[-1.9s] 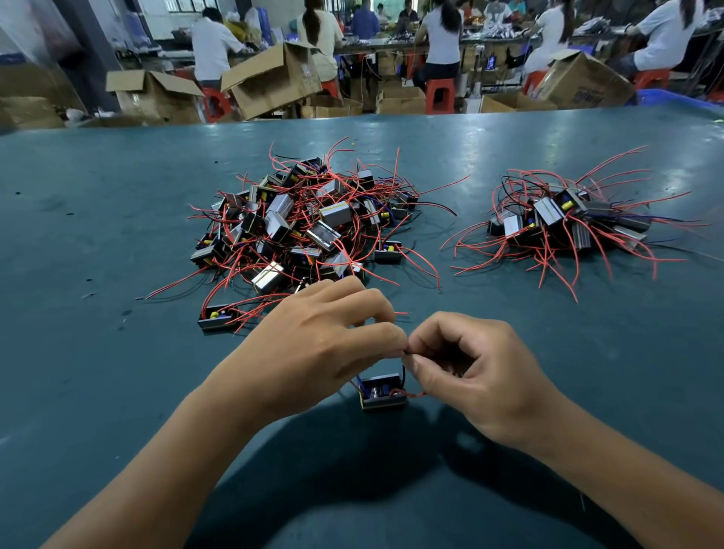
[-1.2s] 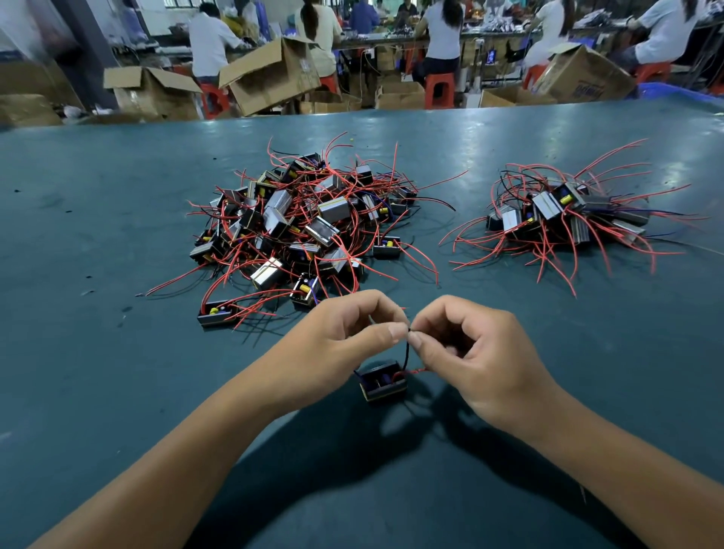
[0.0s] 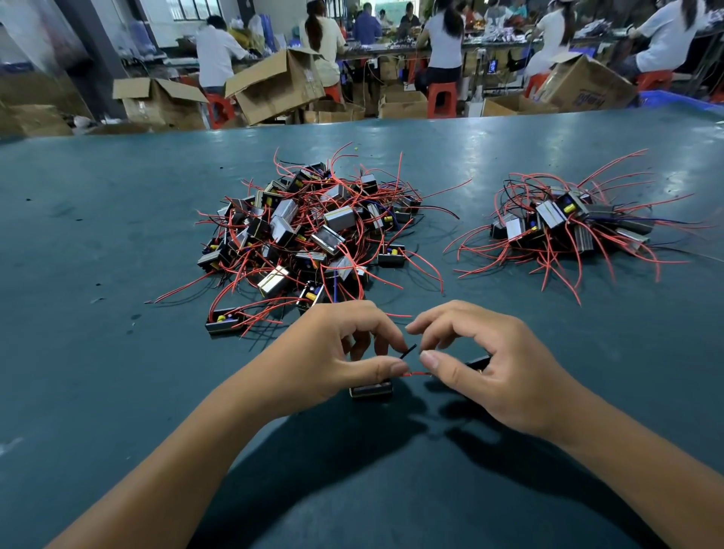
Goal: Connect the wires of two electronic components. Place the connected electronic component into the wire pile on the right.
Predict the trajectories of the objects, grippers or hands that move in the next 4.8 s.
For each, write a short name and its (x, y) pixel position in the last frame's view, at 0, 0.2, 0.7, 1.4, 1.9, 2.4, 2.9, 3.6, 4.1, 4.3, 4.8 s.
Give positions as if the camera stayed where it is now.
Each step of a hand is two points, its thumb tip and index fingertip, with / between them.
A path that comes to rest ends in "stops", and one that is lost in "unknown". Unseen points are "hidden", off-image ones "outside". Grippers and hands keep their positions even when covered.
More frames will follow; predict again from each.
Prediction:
small black wired module with blue parts: (371, 389) (371, 387) (370, 393) (361, 390) (391, 348) (408, 337) (421, 344) hidden hidden hidden hidden
small black and grey module with long red wires: (477, 364) (477, 364) (477, 364) (477, 364) (443, 339) (432, 337) (442, 328) (527, 229) (566, 184) stops
silver-cased module with dark face and red wires: (328, 239) (328, 239) (328, 239) (328, 239) (328, 239) (328, 239) (328, 239) (328, 239) (328, 239) (342, 227) (387, 188)
left hand: (405, 368)/(400, 354) (398, 366)/(396, 355) (400, 356)/(388, 360) (384, 350)/(385, 340) (397, 342)/(384, 336) (410, 342)/(400, 322) (430, 370)/(414, 320) (392, 330)/(390, 330) (386, 328)/(384, 334) (383, 322)/(379, 326) (370, 302)/(368, 302)
right hand: (423, 355)/(426, 353) (426, 361)/(434, 337) (425, 355)/(427, 351) (455, 347)/(434, 323) (433, 339)/(439, 329) (430, 328)/(427, 322) (429, 363)/(425, 317) (554, 178)/(576, 178) (310, 225)/(332, 217) (314, 239)/(333, 225) (392, 187)/(399, 180)

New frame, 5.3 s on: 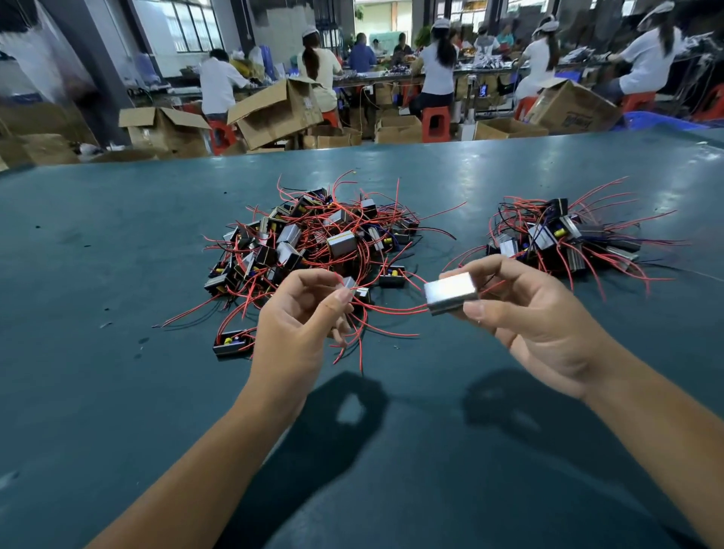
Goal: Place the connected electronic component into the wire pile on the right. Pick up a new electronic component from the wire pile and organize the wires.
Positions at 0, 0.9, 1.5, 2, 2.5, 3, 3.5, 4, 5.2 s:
silver-cased module with dark face and red wires: (450, 292) (424, 392) (421, 400) (412, 399) (409, 394) (406, 397) (405, 399) (391, 394) (394, 393)
left hand: (346, 293)/(344, 282) (402, 384)/(400, 390) (361, 407)/(363, 401) (358, 403)/(348, 388) (432, 400)/(423, 372) (429, 411)/(430, 392) (424, 411)/(426, 392) (412, 405)/(406, 386) (421, 400)/(415, 387)
right hand: (463, 318)/(458, 279) (416, 363)/(440, 390) (427, 374)/(442, 390) (453, 365)/(456, 389) (458, 385)/(460, 391) (452, 389)/(462, 393) (454, 388)/(460, 392) (450, 389)/(456, 409) (438, 393)/(442, 399)

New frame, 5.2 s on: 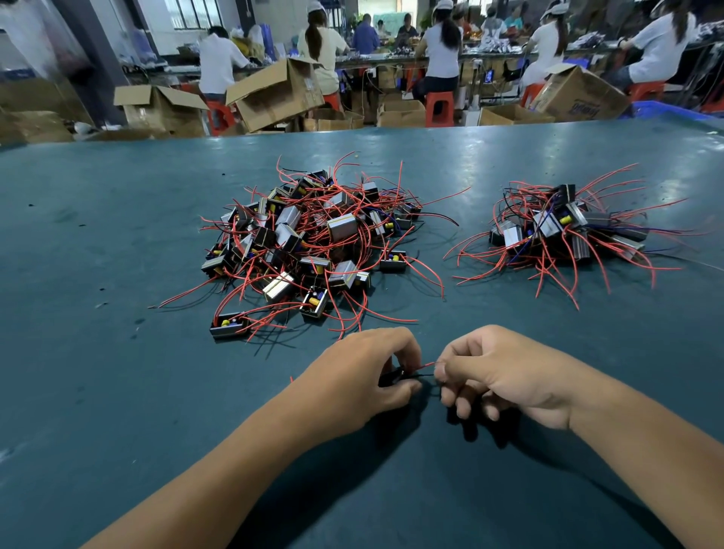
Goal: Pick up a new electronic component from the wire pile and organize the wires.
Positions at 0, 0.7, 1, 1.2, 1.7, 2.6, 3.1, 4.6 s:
left hand: (419, 383)/(413, 370) (416, 372)/(418, 374) (416, 373)/(418, 374) (414, 373)/(417, 373) (415, 376)/(417, 374) (417, 376)/(419, 376) (412, 376)/(416, 375) (403, 375)/(407, 373)
right hand: (436, 377)/(440, 383) (467, 347)/(468, 357) (432, 377)/(437, 368) (429, 377)/(437, 374) (434, 381)/(441, 379) (434, 380)/(441, 380) (430, 375)/(434, 379) (420, 379)/(422, 356)

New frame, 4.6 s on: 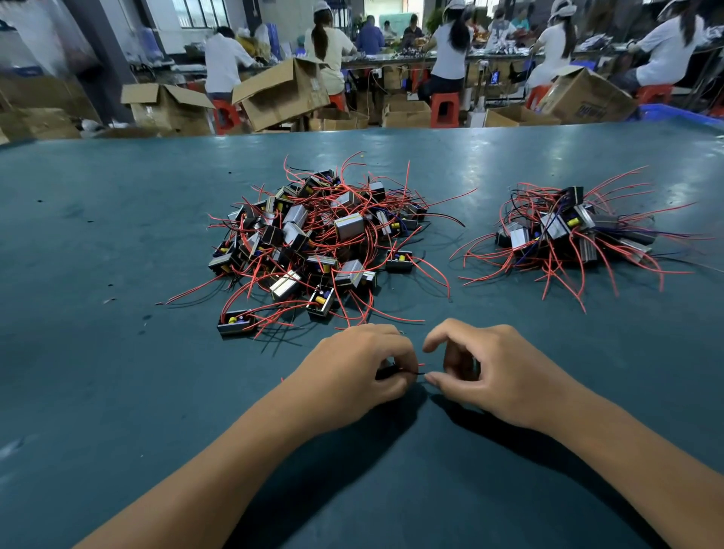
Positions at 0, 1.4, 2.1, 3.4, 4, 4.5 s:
silver-cased module with dark face and red wires: (388, 368) (381, 384) stops
black module with yellow part and red wires: (236, 323) (246, 314) (393, 287) (424, 319) (478, 330) (462, 353)
left hand: (410, 374)/(414, 372) (247, 322)/(248, 299) (385, 301)/(389, 280) (431, 347)/(420, 288) (356, 281)/(361, 286) (417, 344)/(408, 349)
right hand: (427, 378)/(430, 356) (432, 366)/(442, 372) (456, 313)/(451, 330) (441, 318)/(424, 321) (470, 321)/(461, 320) (454, 342)/(436, 341)

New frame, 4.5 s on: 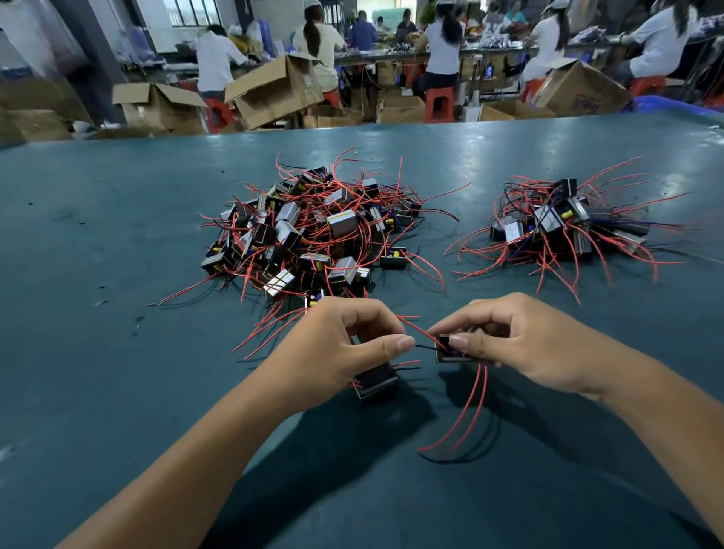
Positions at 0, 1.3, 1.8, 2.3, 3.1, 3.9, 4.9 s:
silver-cased module with dark face and red wires: (376, 381) (376, 381) (375, 360) (377, 371) (379, 386) stops
black module with yellow part and red wires: (456, 349) (458, 360) (449, 358) (452, 362) (452, 356) (474, 341) (474, 346)
left hand: (410, 341)/(401, 346) (414, 358)/(418, 334) (401, 365)/(409, 363) (401, 365)/(405, 363) (394, 342)/(403, 334) (396, 356)/(394, 347) (403, 353)/(405, 355)
right hand: (448, 338)/(430, 337) (449, 348)/(443, 345) (468, 362)/(464, 343) (481, 355)/(498, 359) (417, 359)/(417, 344) (451, 318)/(451, 324) (461, 335)/(468, 339)

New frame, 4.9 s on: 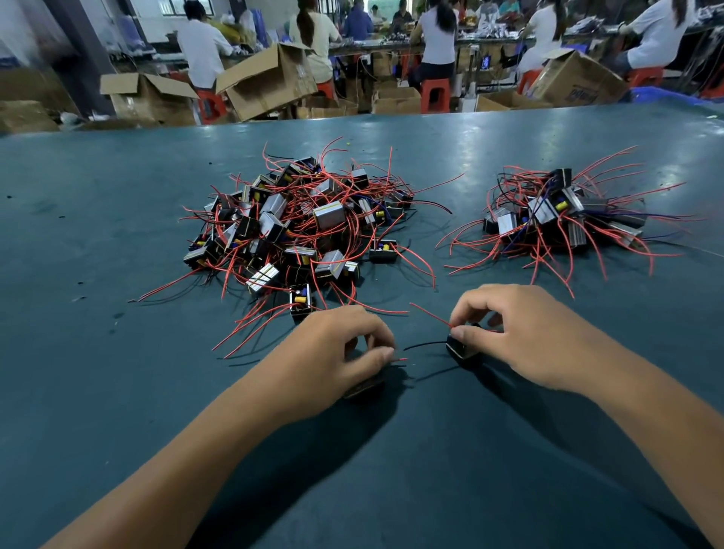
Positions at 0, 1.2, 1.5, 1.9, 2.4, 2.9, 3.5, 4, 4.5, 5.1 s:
silver-cased module with dark face and red wires: (365, 385) (371, 365) (371, 369) (372, 376) (373, 384) (373, 384) (374, 384) (375, 385) hidden hidden
black module with yellow part and red wires: (463, 343) (460, 352) (455, 351) (462, 341) (454, 345) (455, 345) (449, 350) (456, 340) (450, 352) hidden
left hand: (389, 351)/(391, 353) (411, 353)/(400, 358) (404, 348)/(398, 354) (403, 372)/(395, 347) (398, 335)/(394, 339) (398, 329)/(389, 336) (400, 340)/(396, 355) (400, 336)/(400, 331) (402, 346)/(395, 360) (397, 337)/(397, 340)
right hand: (449, 332)/(457, 336) (446, 335)/(448, 317) (412, 353)/(406, 337) (426, 337)/(421, 337) (412, 342)/(417, 349) (410, 339)/(417, 349) (410, 347)/(415, 353) (413, 337)/(420, 347) (412, 352)/(417, 359) (411, 342)/(415, 353)

